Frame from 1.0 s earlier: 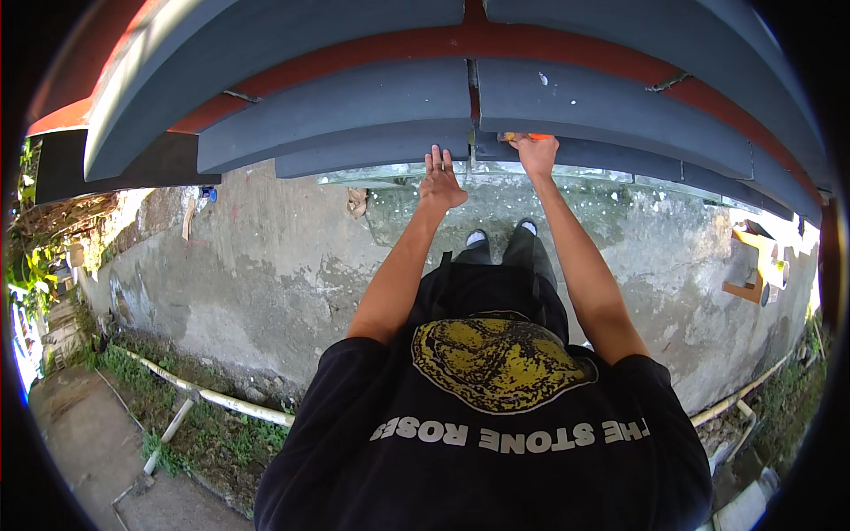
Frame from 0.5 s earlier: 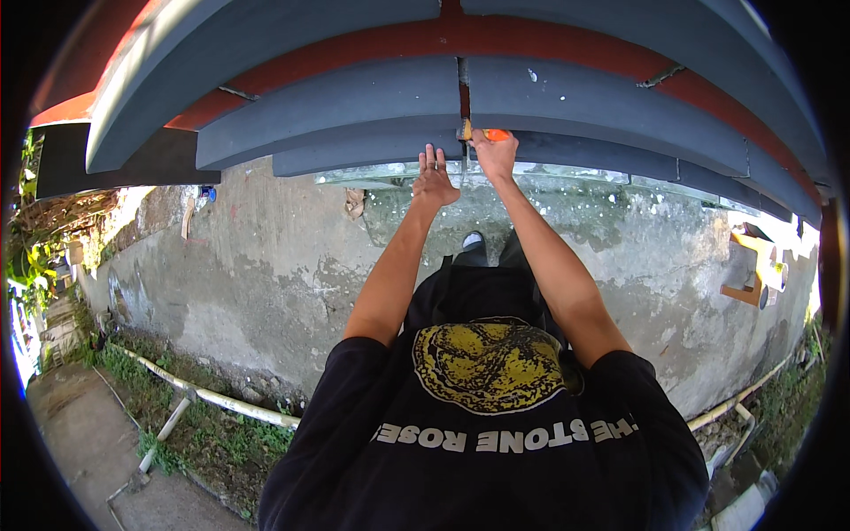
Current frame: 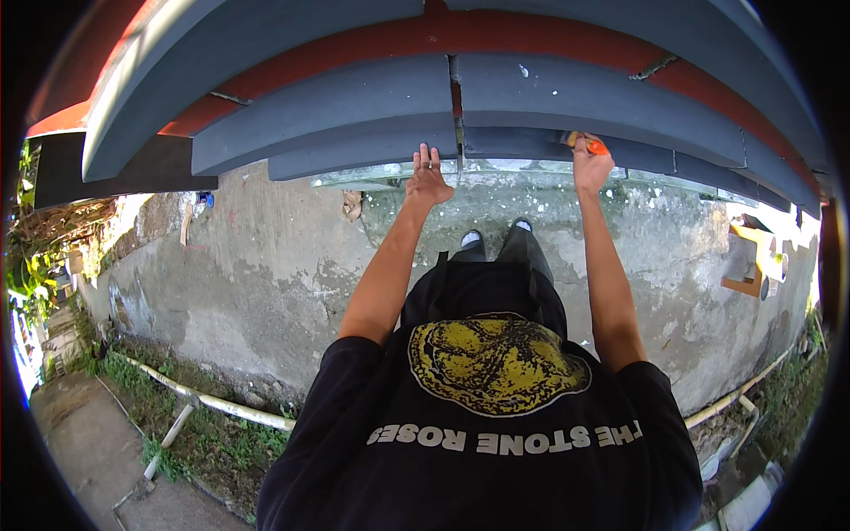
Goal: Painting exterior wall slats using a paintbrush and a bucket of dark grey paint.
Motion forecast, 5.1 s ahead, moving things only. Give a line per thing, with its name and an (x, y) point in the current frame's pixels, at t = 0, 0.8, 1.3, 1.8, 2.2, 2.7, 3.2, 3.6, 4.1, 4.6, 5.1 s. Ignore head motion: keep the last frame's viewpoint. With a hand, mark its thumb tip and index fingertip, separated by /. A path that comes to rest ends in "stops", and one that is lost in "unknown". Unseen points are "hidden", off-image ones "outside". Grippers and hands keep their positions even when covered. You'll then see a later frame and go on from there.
paintbrush with orange handle: (582, 141) (567, 142) (477, 139) (493, 134) (504, 140) (503, 131) (503, 127) (510, 134) (604, 153) (482, 132) (620, 141)
right hand: (577, 134)/(579, 132) (567, 136)/(564, 134) (483, 131)/(485, 133) (489, 124)/(489, 125) (511, 134)/(511, 133) (504, 125)/(506, 123) (501, 123)/(500, 123) (503, 133)/(500, 132) (599, 145)/(597, 144) (481, 132)/(482, 129) (608, 132)/(613, 133)

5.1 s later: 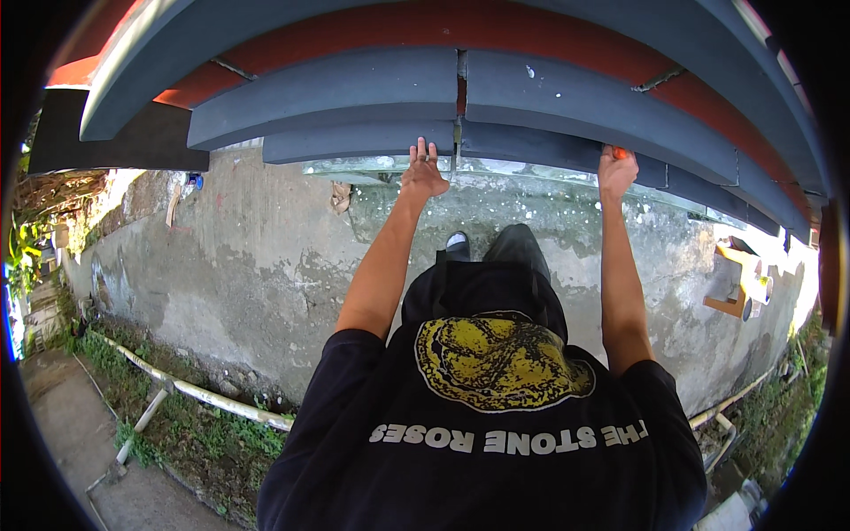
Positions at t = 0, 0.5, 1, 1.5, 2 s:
paintbrush with orange handle: (618, 153) (489, 139) (491, 148) (645, 201) (550, 142)
right hand: (607, 143)/(612, 144) (490, 141)/(489, 138) (497, 148)/(496, 145) (642, 200)/(641, 197) (548, 137)/(547, 136)

